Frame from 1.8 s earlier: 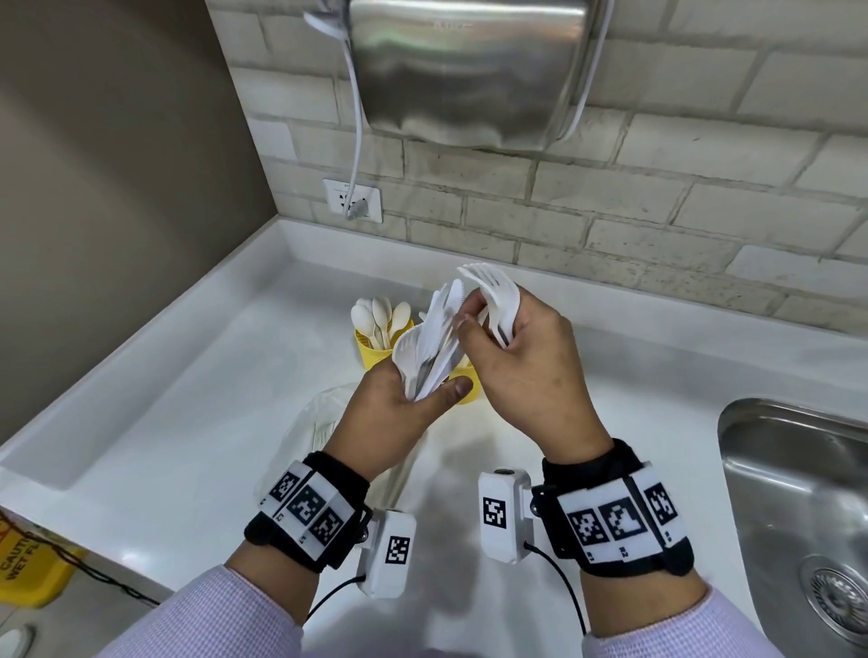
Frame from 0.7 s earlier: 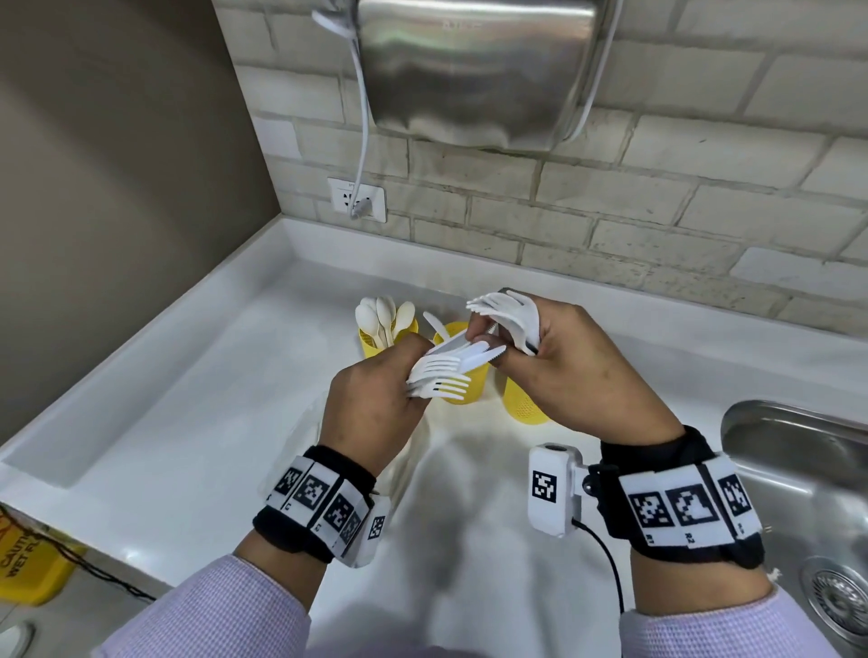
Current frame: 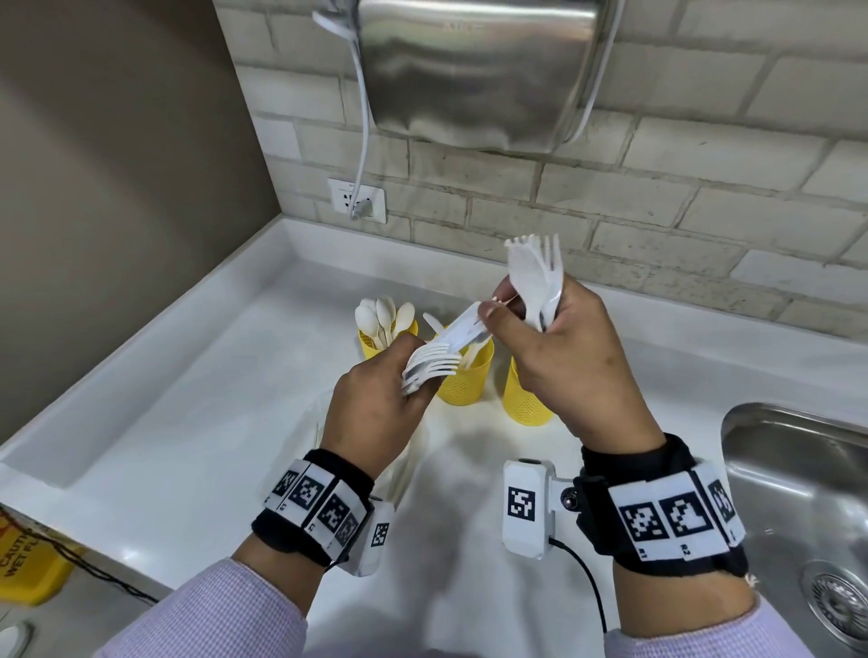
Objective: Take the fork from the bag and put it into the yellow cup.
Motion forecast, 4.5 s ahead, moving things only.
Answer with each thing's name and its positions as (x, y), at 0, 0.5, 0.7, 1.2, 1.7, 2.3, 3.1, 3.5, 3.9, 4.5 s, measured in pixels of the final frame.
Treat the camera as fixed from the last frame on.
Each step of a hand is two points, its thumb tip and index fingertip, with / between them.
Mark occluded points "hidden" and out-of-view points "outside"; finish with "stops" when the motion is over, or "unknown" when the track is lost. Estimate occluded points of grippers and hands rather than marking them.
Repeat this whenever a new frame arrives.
bunch of white plastic forks: (537, 292) (623, 278) (646, 282) (565, 306) (502, 339) (558, 303) (556, 266) (598, 322) (583, 311) (506, 330)
bunch of white plastic knives: (437, 355) (415, 348) (394, 336) (436, 359) (427, 349) (423, 347) (445, 361) (431, 353) (413, 346) (403, 375)
left hand: (444, 369)/(426, 359) (429, 365)/(418, 365) (410, 348)/(401, 348) (468, 382)/(449, 363) (460, 366)/(458, 373) (452, 344)/(453, 383) (468, 376)/(458, 393) (454, 362)/(425, 393) (456, 358)/(446, 385) (435, 345)/(456, 346)
right hand: (492, 305)/(502, 304) (568, 267)/(585, 264) (597, 269)/(611, 270) (515, 301)/(528, 302) (480, 306)/(486, 322) (556, 260)/(529, 292) (510, 258)/(507, 261) (605, 271)/(582, 284) (576, 266)/(555, 305) (455, 309)/(452, 349)

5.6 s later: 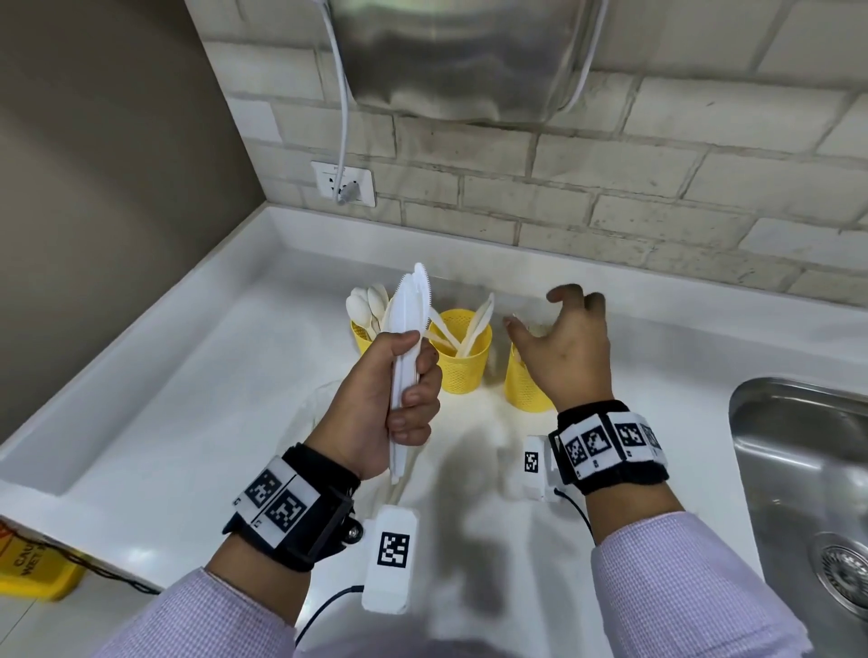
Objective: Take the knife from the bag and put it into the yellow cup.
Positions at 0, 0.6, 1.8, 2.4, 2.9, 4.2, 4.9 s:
bunch of white plastic knives: (406, 355) (419, 360) (417, 360) (437, 349) (537, 299) (606, 313) (682, 348)
single white plastic fork: hidden hidden hidden (417, 337) (413, 332) (432, 334) (535, 297)
left hand: (420, 339)/(418, 368) (432, 346)/(433, 381) (439, 340)/(455, 374) (437, 325)/(447, 381) (438, 326)/(455, 373) (451, 337)/(449, 363) (565, 299)/(538, 308)
right hand: (511, 316)/(548, 299) (463, 283)/(458, 299) (618, 228)/(600, 236) (483, 272)/(480, 273) (528, 276)/(512, 286) (609, 287)/(593, 293) (640, 324)/(642, 353)

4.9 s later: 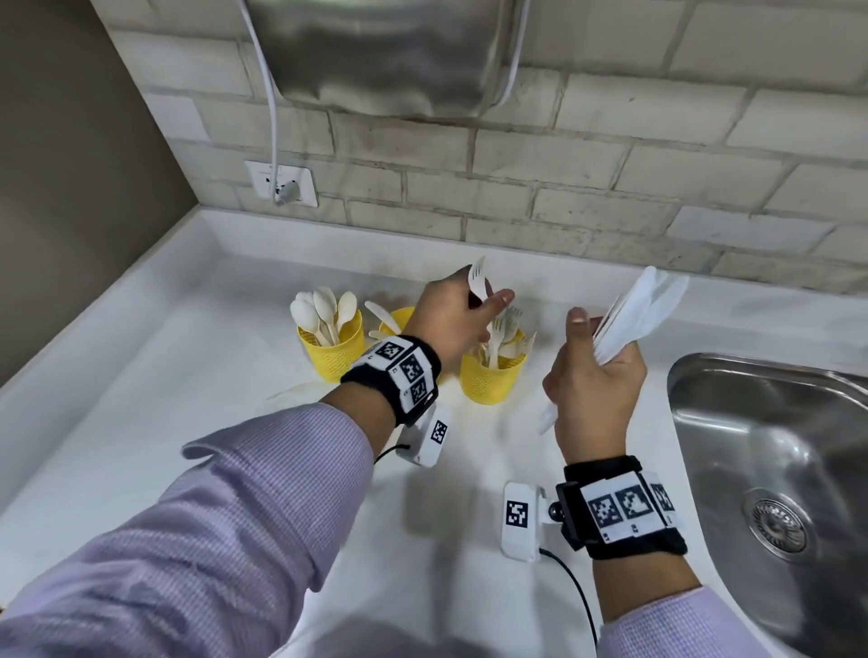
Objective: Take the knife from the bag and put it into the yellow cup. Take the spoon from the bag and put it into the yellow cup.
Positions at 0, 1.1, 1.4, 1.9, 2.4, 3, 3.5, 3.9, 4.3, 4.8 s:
bunch of white plastic knives: (618, 332) (425, 281) (413, 302) (408, 318) stops
clear plastic bag: (289, 448) (289, 448) (289, 448) (289, 448) (289, 448) (289, 448) (277, 493) (270, 510) (270, 484) (265, 485)
left hand: (509, 291)/(485, 303) (398, 365)/(399, 359) (400, 359)/(398, 359) (349, 353)/(343, 332) (325, 343)/(335, 341) (317, 346)/(317, 340) (271, 499)/(275, 505) (314, 484)/(272, 492) (319, 471)/(270, 454) (297, 472)/(259, 434)
right hand: (579, 312)/(581, 340) (401, 271)/(408, 289) (399, 285)/(410, 269) (409, 336)/(407, 319) (412, 364)/(404, 353) (399, 358)/(391, 345) (326, 514)/(321, 509) (337, 482)/(353, 493) (332, 476)/(339, 471) (324, 475)/(366, 433)

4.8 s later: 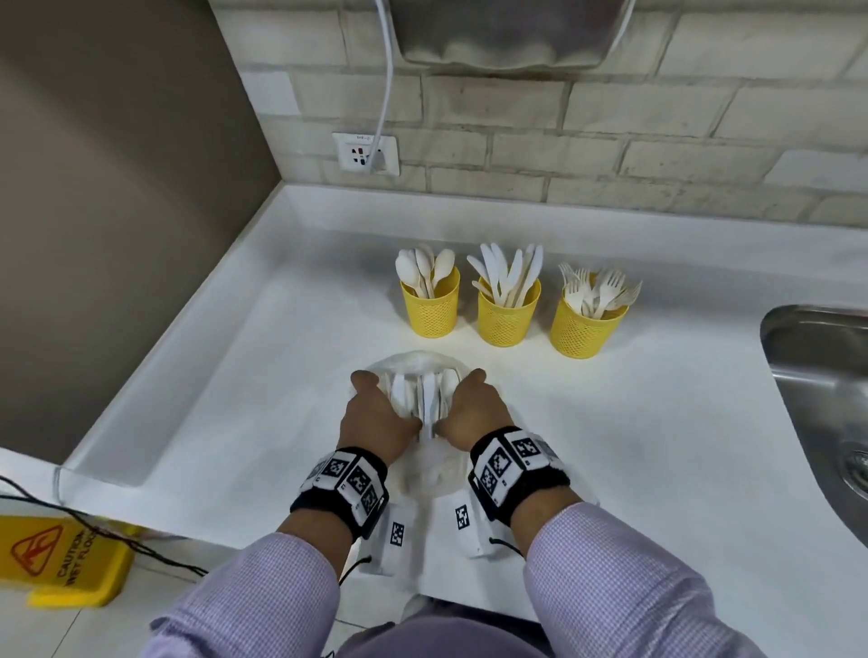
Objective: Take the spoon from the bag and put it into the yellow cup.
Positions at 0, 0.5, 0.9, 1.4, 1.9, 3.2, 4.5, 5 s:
clear plastic bag: (423, 418) (405, 425) (393, 425) (395, 417) (402, 415) (418, 406) stops
bundle of mixed white plastic cutlery: (423, 399) (412, 402) (404, 399) (404, 393) (408, 387) (409, 387) (449, 320) (455, 305)
left hand: (416, 419)/(378, 386) (416, 430)/(368, 404) (404, 428)/(382, 421) (407, 434)/(400, 429) (412, 432)/(424, 409) (420, 426)/(421, 390) (487, 347)/(476, 325) (499, 335)/(495, 345)
right hand: (441, 422)/(472, 385) (441, 422)/(450, 405) (425, 417)/(438, 419) (413, 410)/(422, 410) (422, 395)/(432, 404) (399, 343)/(389, 337) (450, 331)/(414, 325) (525, 275)/(505, 278)

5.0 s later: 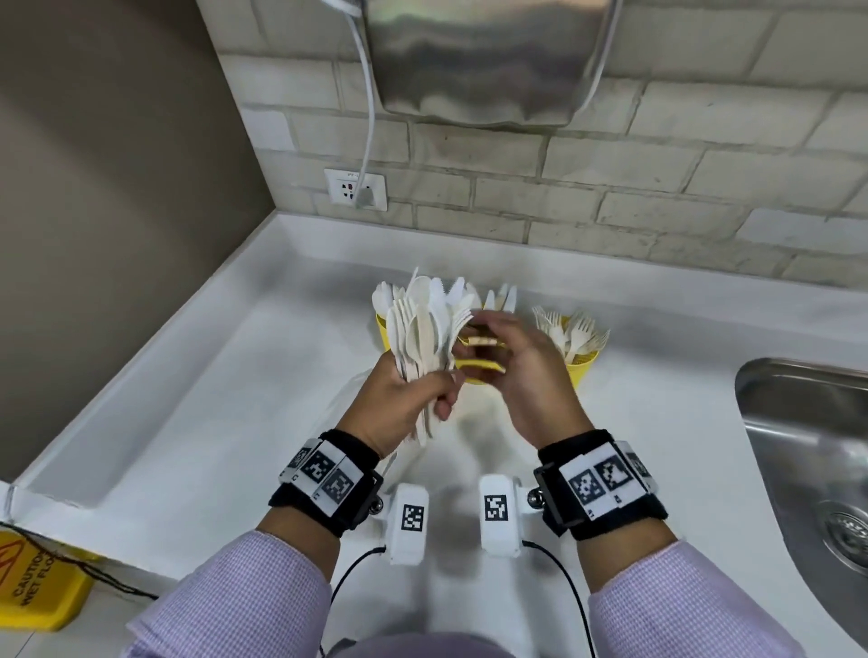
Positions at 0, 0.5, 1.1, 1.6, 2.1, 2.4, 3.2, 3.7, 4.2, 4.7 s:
bundle of mixed white plastic cutlery: (423, 342) (439, 349) (430, 339) (429, 334) (436, 328) (439, 331) (442, 331) (437, 323) (444, 323) (447, 324)
bunch of white plastic forks: hidden hidden hidden (543, 305) (500, 309) (513, 314) (563, 282) (507, 304) (519, 296) (590, 277)
left hand: (455, 378)/(452, 387) (455, 369)/(454, 352) (458, 361)/(461, 363) (457, 352)/(460, 351) (464, 347)/(468, 349) (473, 354)/(469, 358) (471, 347)/(463, 345) (454, 343)/(448, 313) (464, 342)/(452, 317) (466, 347)/(456, 321)
right hand: (484, 320)/(465, 321) (484, 300)/(474, 298) (480, 327)/(482, 323) (567, 265)/(523, 284) (479, 312)/(479, 316) (504, 299)/(492, 292) (530, 279)/(535, 295) (468, 324)/(479, 314) (474, 305)/(486, 325) (591, 248)/(579, 240)

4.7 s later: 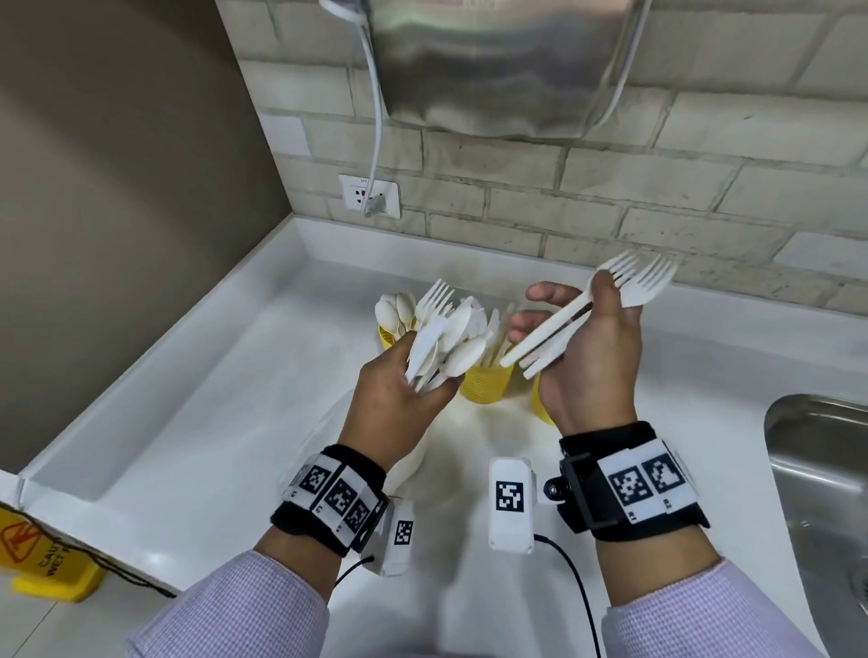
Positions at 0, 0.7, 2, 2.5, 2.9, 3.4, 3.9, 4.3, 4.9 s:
bundle of mixed white plastic cutlery: (439, 347) (452, 367) (461, 373) (465, 371) (460, 375) (453, 369) (453, 358) (455, 356) (442, 348)
bunch of white plastic forks: (594, 307) (503, 278) (605, 262) (544, 290) (539, 297) (532, 304) (551, 290) (564, 281) (594, 287)
left hand: (458, 372)/(449, 344) (466, 413)/(472, 404) (467, 397)/(455, 389) (453, 378)/(460, 348) (468, 392)/(466, 368) (481, 409)/(479, 392) (481, 394)/(488, 373) (479, 391)/(489, 372) (472, 376)/(474, 364)
right hand: (597, 276)/(584, 266) (457, 304)/(446, 303) (563, 235)/(562, 264) (490, 297)/(494, 329) (493, 328)/(477, 334) (486, 347)/(480, 337) (496, 298)/(509, 312) (520, 282)/(526, 296) (590, 255)/(568, 263)

